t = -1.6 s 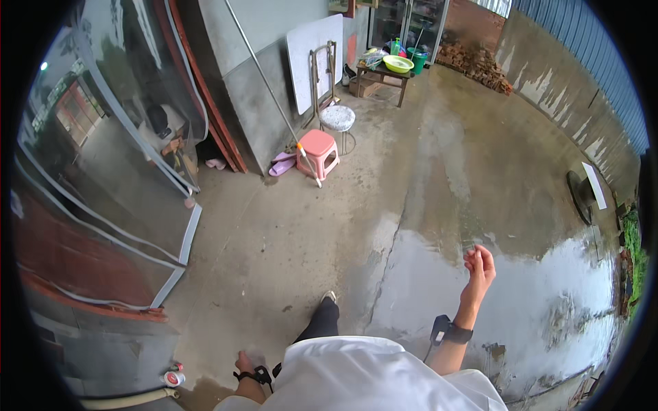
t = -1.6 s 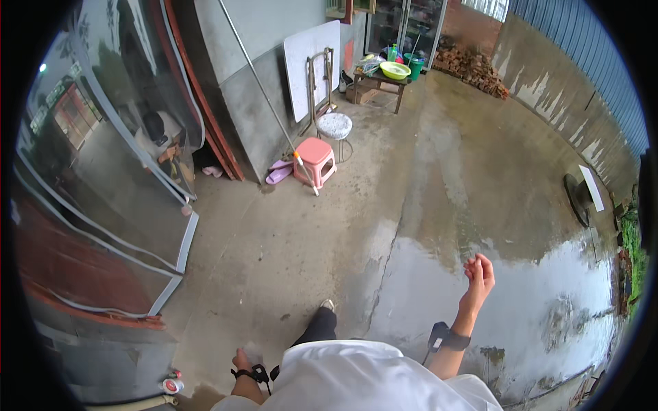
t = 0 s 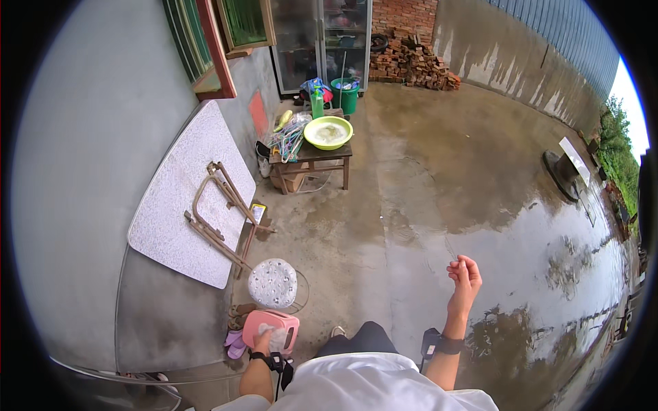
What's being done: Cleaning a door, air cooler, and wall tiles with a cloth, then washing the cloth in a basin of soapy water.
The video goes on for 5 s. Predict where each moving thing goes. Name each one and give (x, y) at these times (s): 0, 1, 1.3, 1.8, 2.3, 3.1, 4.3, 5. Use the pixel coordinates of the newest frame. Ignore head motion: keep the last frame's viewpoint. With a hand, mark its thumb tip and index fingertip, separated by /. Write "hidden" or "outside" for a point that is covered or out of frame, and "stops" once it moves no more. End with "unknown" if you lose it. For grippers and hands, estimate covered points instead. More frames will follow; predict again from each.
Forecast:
pale pinkish-gray cloth: (271, 335) (297, 166) (332, 127) (338, 138) (339, 146) (344, 139) (341, 124) (341, 135)
left hand: (271, 329)/(274, 330) (299, 161)/(299, 163) (327, 134)/(323, 132) (335, 152)/(335, 149) (339, 159)/(341, 152) (341, 136)/(338, 141) (322, 118)/(323, 121) (329, 134)/(328, 134)
right hand: (464, 261)/(460, 257) (380, 125)/(378, 127) (378, 125)/(377, 126) (358, 135)/(358, 137) (349, 142)/(351, 150) (345, 135)/(346, 136) (360, 126)/(363, 126) (349, 138)/(352, 138)

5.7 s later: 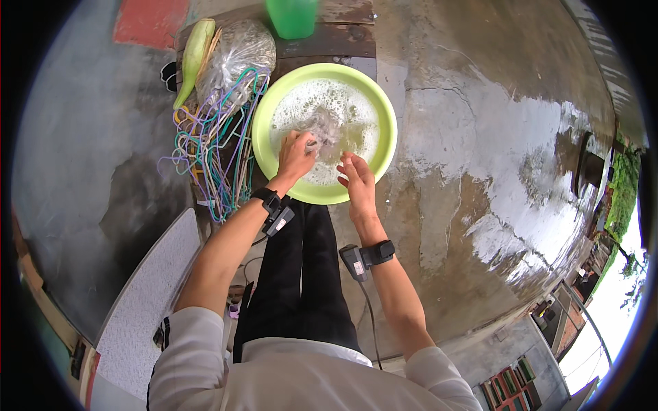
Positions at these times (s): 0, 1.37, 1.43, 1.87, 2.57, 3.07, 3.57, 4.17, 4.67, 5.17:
pale pinkish-gray cloth: (321, 129) (353, 130) (347, 134) (343, 138) (310, 131) (328, 148) (334, 138) (338, 156) (345, 139) (331, 145)
left hand: (315, 150)/(313, 141) (359, 143)/(355, 125) (338, 135)/(334, 120) (316, 164)/(328, 147) (308, 123)/(314, 111) (337, 145)/(344, 131) (299, 143)/(307, 125) (331, 161)/(340, 147) (331, 136)/(339, 127) (311, 136)/(326, 132)
right hand: (345, 156)/(344, 149) (348, 148)/(340, 144) (340, 145)/(329, 140) (361, 150)/(357, 163) (307, 132)/(303, 123) (339, 141)/(329, 139) (344, 134)/(344, 135) (342, 130)/(321, 132) (332, 142)/(325, 138) (327, 158)/(324, 145)

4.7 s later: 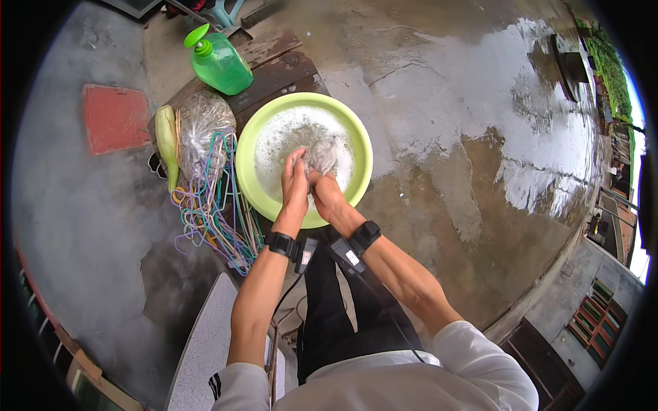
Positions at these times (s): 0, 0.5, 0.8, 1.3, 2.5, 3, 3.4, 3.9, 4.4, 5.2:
pale pinkish-gray cloth: (321, 158) (310, 169) (296, 171) (324, 163) (314, 142) (316, 157) (327, 167) (313, 162) (329, 145) (318, 153)
left hand: (306, 161)/(310, 150) (290, 169)/(302, 159) (272, 149)/(284, 145) (284, 172)/(275, 151) (332, 163)/(329, 142) (275, 169)/(273, 164) (294, 181)/(294, 157) (328, 162)/(334, 159) (321, 143)/(321, 138) (295, 181)/(299, 160)
right hand: (311, 165)/(305, 165) (311, 182)/(303, 172) (328, 186)/(315, 180) (329, 174)/(329, 167) (320, 158)/(305, 154) (340, 149)/(334, 145) (336, 161)/(331, 173) (329, 138)/(308, 152) (325, 159)/(320, 159) (332, 153)/(336, 170)

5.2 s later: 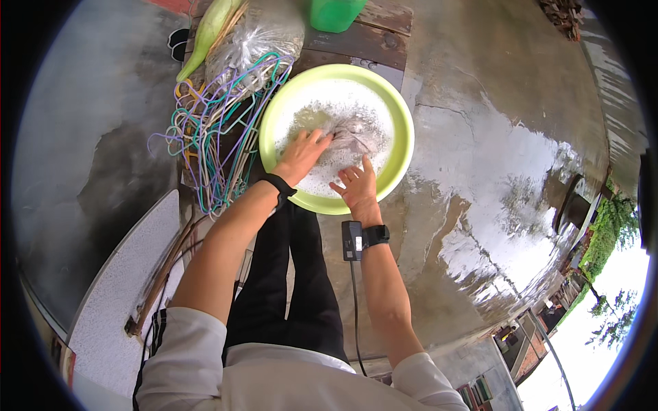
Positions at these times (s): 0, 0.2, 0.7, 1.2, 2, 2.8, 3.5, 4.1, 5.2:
pale pinkish-gray cloth: (350, 139) (353, 139) (356, 136) (351, 140) (370, 153) (347, 134) (361, 160) (357, 130) (353, 139)
left hand: (310, 149)/(327, 133) (339, 145)/(346, 144) (353, 128)/(351, 115) (331, 126)/(317, 117) (368, 155)/(373, 150) (322, 140)/(327, 119) (374, 164)/(366, 154) (331, 128)/(319, 120) (337, 123)/(329, 113)
right hand: (366, 150)/(352, 163) (365, 144)/(341, 151) (359, 145)/(351, 133) (377, 137)/(376, 132) (370, 142)/(354, 135) (352, 157)/(345, 163) (367, 155)/(349, 148) (383, 136)/(390, 135) (370, 139)/(372, 128)

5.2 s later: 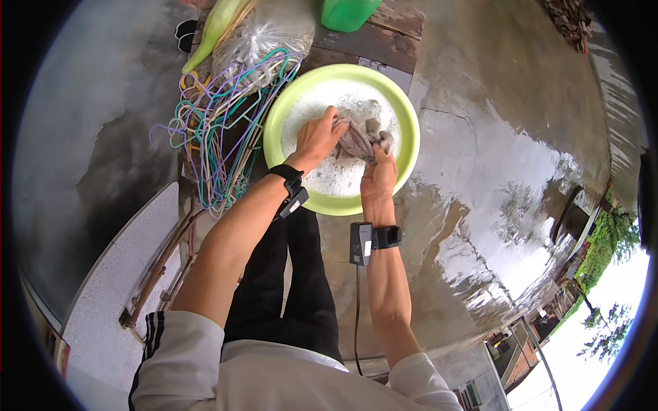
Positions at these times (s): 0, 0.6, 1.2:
pale pinkish-gray cloth: (359, 141) (367, 152) (359, 151)
left hand: (344, 123)/(336, 113) (358, 155)/(356, 148) (350, 128)/(338, 122)
right hand: (376, 141)/(378, 130) (384, 135)/(364, 133) (378, 146)/(373, 140)

